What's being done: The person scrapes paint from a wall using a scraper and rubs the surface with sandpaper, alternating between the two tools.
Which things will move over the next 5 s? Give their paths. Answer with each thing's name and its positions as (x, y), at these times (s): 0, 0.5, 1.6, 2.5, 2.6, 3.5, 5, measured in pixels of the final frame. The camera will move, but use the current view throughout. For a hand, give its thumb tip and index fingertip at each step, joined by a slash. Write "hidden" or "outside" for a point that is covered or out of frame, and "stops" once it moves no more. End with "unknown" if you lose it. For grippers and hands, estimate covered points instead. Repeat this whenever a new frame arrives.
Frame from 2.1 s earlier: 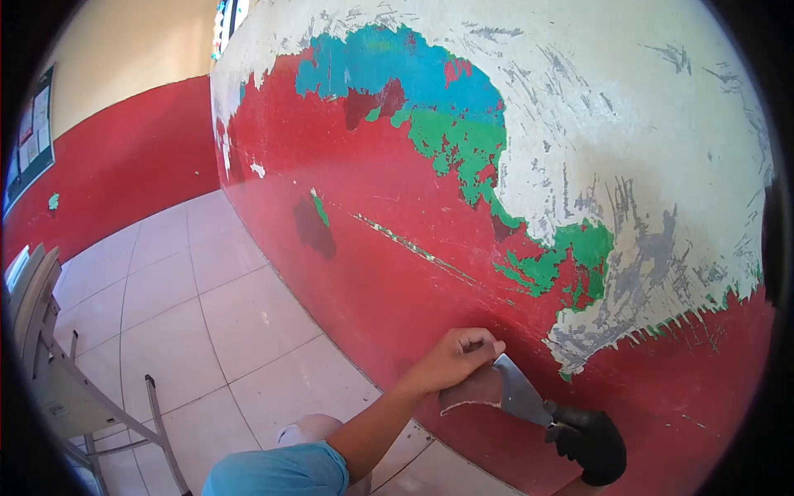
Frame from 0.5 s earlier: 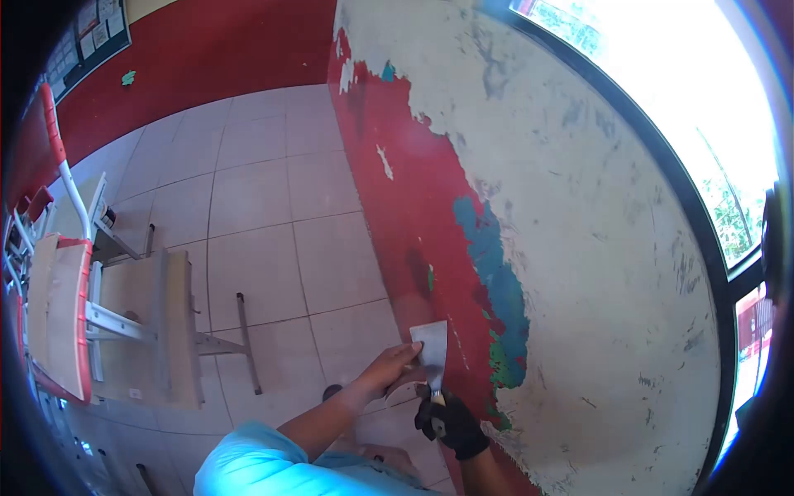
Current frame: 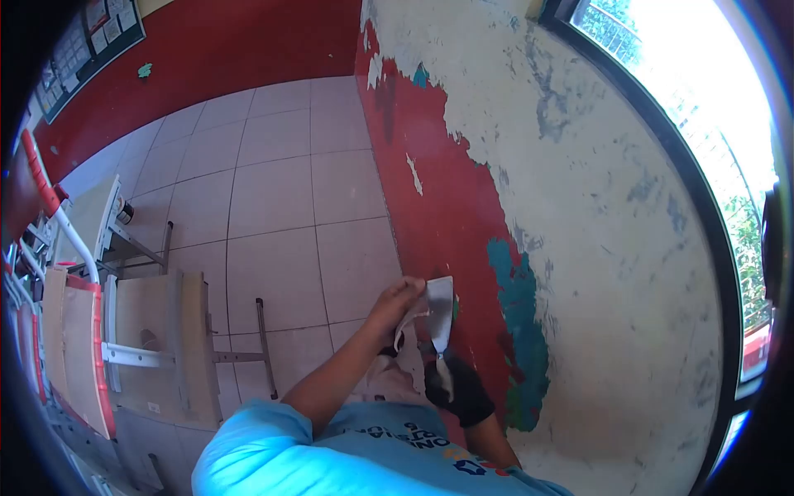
metal paint scraper: (440, 335) (465, 183) (451, 102) (454, 106) stops
reddish-brown sandpaper piece: (409, 325) (445, 191) (441, 111) (437, 108) (435, 106) (438, 114) (434, 105)
left hand: (423, 280)/(427, 289) (450, 160)/(456, 175) (443, 99)/(451, 104) (445, 99)/(449, 105) (444, 97)/(447, 102) (443, 99)/(452, 106) (443, 95)/(447, 101)
right hand: (452, 356)/(434, 360) (471, 193)/(458, 197) (441, 112)/(439, 118) (427, 135)/(439, 122) (426, 132)/(436, 122) (424, 142)/(435, 130) (425, 146)/(438, 136)

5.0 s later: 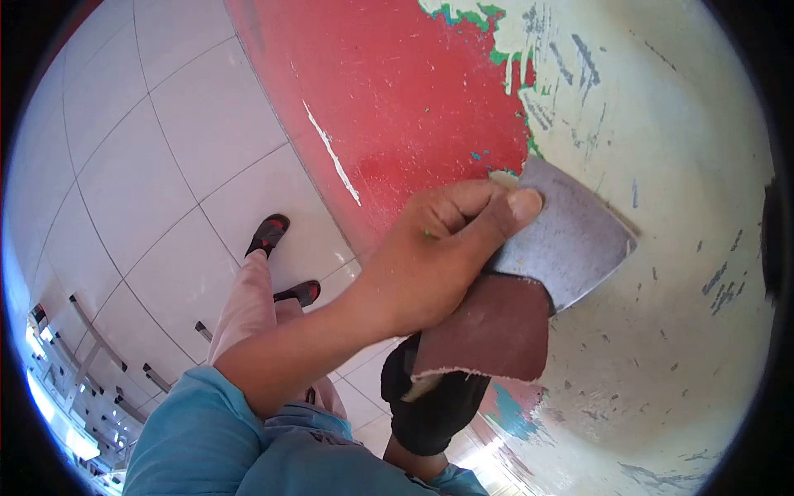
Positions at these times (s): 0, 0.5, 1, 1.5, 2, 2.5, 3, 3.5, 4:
metal paint scraper: (548, 260) (554, 274) (556, 283) (557, 271) (554, 270) (543, 261) (534, 262) (534, 281) (541, 275)
reddish-brown sandpaper piece: (489, 330) (490, 344) (493, 354) (493, 344) (496, 342) (485, 331) (480, 329) (476, 343) (484, 344)
left hand: (527, 174)/(535, 221) (536, 207)/(534, 245) (536, 213)/(520, 263) (526, 195)/(537, 230) (528, 209)/(543, 242) (514, 201)/(521, 245) (505, 211)/(514, 240) (509, 216)/(505, 262) (516, 198)/(525, 240)
right hand: (415, 343)/(456, 321) (414, 349)/(456, 320) (439, 343)/(472, 302) (435, 369)/(481, 331) (402, 367)/(453, 345) (410, 359)/(448, 330) (404, 357)/(434, 329) (408, 367)/(448, 339) (400, 372)/(436, 341)

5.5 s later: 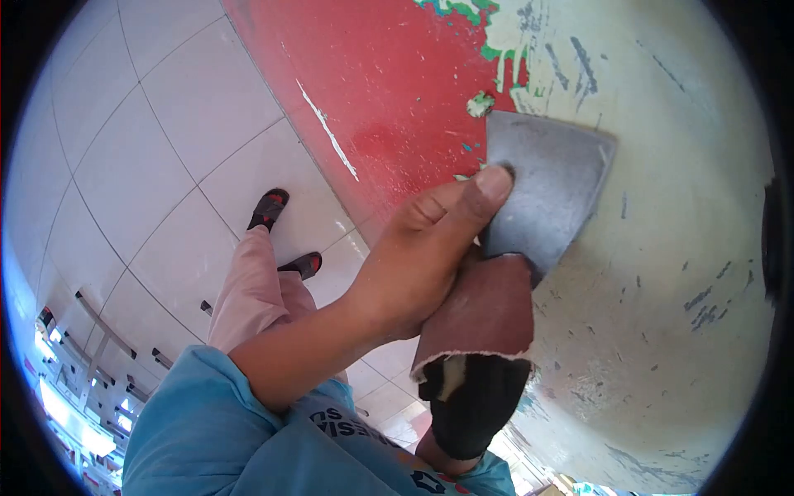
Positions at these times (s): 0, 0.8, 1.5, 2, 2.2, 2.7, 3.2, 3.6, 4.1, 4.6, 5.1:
metal paint scraper: (533, 226) (514, 276) (527, 263) (522, 260) (521, 246) (513, 241) (521, 247) (521, 230) (524, 230) (522, 216) (516, 213)
reddish-brown sandpaper piece: (480, 312) (447, 339) (459, 336) (459, 331) (460, 317) (458, 306) (460, 321) (461, 304) (456, 305) (465, 292) (461, 290)
left hand: (500, 180)/(516, 242) (455, 190)/(489, 221) (499, 195)/(518, 241) (495, 212)/(522, 244) (491, 198)/(526, 239) (488, 202)/(517, 229) (493, 193)/(515, 228) (492, 177)/(518, 219) (492, 172)/(516, 211) (490, 170)/(514, 210) (493, 155)/(522, 201)
right hand: (467, 357)/(483, 318) (487, 360)/(462, 357) (462, 365)/(463, 338) (435, 369)/(442, 341) (415, 368)/(459, 331) (438, 346)/(463, 315) (395, 355)/(437, 320) (419, 358)/(446, 322) (412, 364)/(430, 325) (417, 357)/(444, 312) (428, 345)/(437, 310)

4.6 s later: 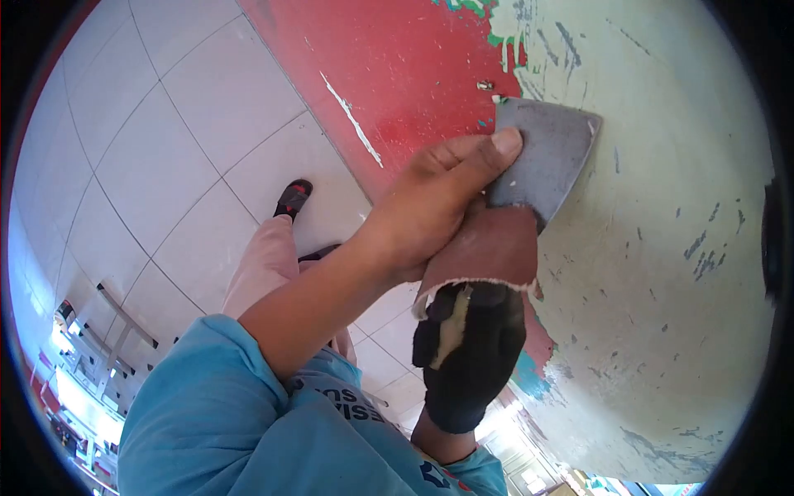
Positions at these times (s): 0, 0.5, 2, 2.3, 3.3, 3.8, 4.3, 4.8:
metal paint scraper: (533, 184) (529, 181) (469, 213) (514, 222) (552, 191) (551, 183) (554, 155) (552, 149)
reddish-brown sandpaper piece: (485, 250) (481, 246) (391, 193) (371, 183) (490, 256) (492, 252) (496, 230) (491, 222)
left hand: (502, 140)/(526, 177) (504, 126)/(533, 169) (410, 78)/(439, 112) (365, 67)/(428, 115) (511, 101)/(514, 171) (514, 109)/(523, 171) (512, 96)/(527, 156) (512, 77)/(529, 138)
right hand: (441, 316)/(467, 279) (452, 305)/(460, 278) (478, 311)/(449, 288) (504, 325)/(472, 304) (426, 301)/(451, 284) (411, 307)/(461, 276) (409, 308)/(460, 278) (402, 298)/(459, 267)

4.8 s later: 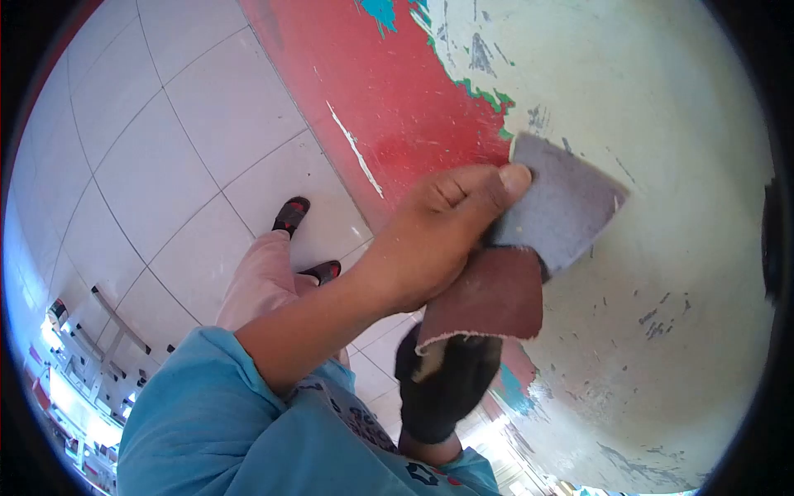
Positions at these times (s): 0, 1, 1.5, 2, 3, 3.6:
metal paint scraper: (543, 228) (546, 193) (541, 174) (537, 176) (537, 189) (530, 201)
reddish-brown sandpaper piece: (488, 298) (503, 268) (501, 249) (482, 252) (494, 259) (490, 267)
left hand: (520, 178)/(526, 227) (504, 137)/(547, 175) (497, 115)/(530, 154) (492, 105)/(532, 156) (500, 139)/(532, 184) (502, 127)/(537, 170)
right hand: (407, 337)/(456, 315) (468, 376)/(511, 343) (475, 340)/(496, 295) (434, 322)/(461, 279) (420, 329)/(461, 285) (433, 327)/(464, 296)

